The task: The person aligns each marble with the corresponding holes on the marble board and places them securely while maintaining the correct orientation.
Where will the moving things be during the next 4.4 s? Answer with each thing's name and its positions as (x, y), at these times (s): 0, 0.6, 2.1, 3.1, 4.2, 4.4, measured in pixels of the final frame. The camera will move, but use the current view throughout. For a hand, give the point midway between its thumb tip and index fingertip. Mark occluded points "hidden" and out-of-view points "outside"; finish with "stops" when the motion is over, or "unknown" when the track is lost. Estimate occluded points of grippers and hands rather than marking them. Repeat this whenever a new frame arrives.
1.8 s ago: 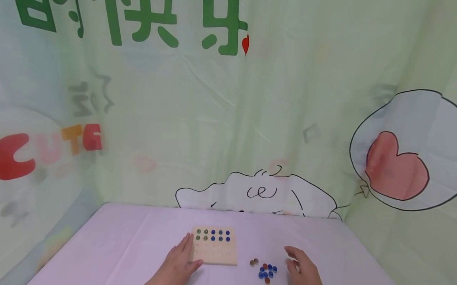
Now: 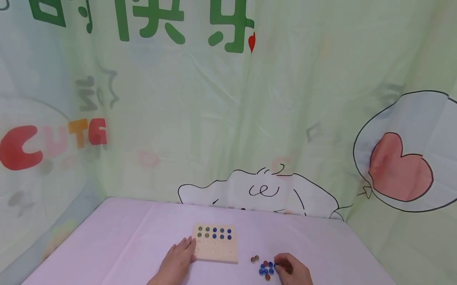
dark blue marble: (276, 265) (276, 263) (229, 245) (201, 240) (197, 241) (197, 241)
right hand: (286, 265) (286, 262) (239, 242) (212, 237) stops

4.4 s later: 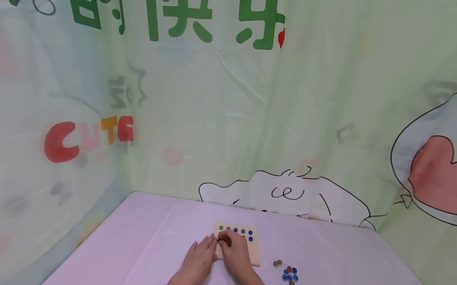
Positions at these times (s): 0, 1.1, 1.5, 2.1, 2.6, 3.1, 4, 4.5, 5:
right hand: (230, 238) (255, 234) (270, 239) (299, 252) (312, 261) (306, 265) (305, 269) (306, 269) (307, 266)

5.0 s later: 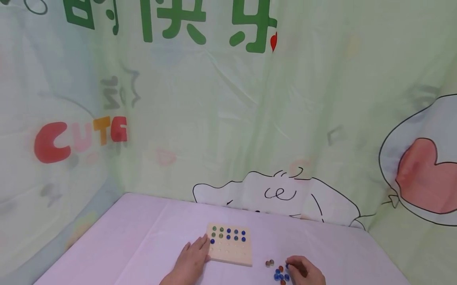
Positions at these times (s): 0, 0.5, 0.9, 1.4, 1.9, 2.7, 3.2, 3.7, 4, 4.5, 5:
dark blue marble: (287, 266) (280, 257) (267, 250) (252, 247) (237, 244) (226, 243) (220, 243) stops
right hand: (298, 265) (290, 255) (279, 249) (264, 244) (248, 241) (237, 240) (230, 239) (230, 239) (231, 239) (231, 239) (238, 238)

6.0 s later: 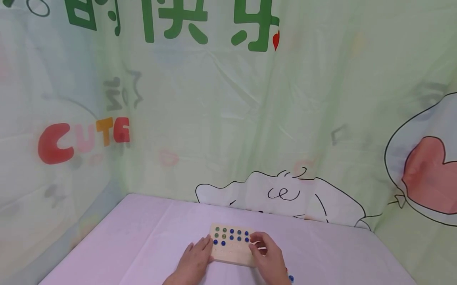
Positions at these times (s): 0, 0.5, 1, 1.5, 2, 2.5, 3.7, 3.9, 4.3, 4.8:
blue swirled marble: (291, 279) (291, 279) (291, 279) (291, 279) (291, 279) (291, 279) (290, 276) (289, 275) (291, 270) (280, 261)
right hand: (260, 239) (272, 247) (286, 254) (305, 258) (305, 262) (302, 267) (298, 274) (299, 273) (300, 268) (290, 258)

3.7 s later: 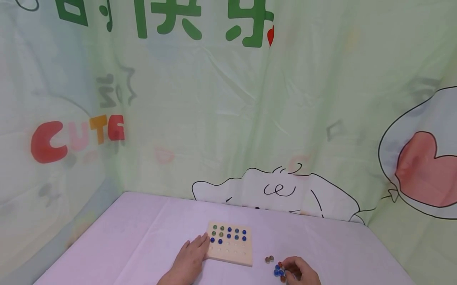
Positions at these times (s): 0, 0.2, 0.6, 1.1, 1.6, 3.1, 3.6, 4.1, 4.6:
blue swirled marble: (286, 271) (285, 270) (286, 265) (276, 256) (262, 250) (231, 242) stops
right hand: (294, 268) (294, 268) (296, 262) (285, 254) (272, 247) (241, 240) (238, 240) stops

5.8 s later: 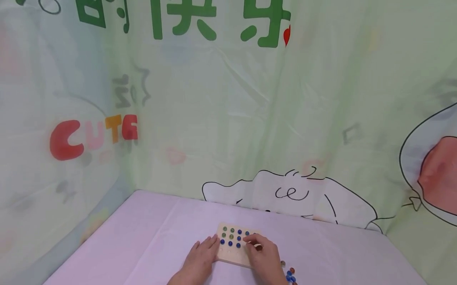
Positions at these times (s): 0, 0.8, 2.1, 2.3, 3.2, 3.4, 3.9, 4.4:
right hand: (256, 243) (285, 250) (306, 261) (305, 263) (302, 268) stops

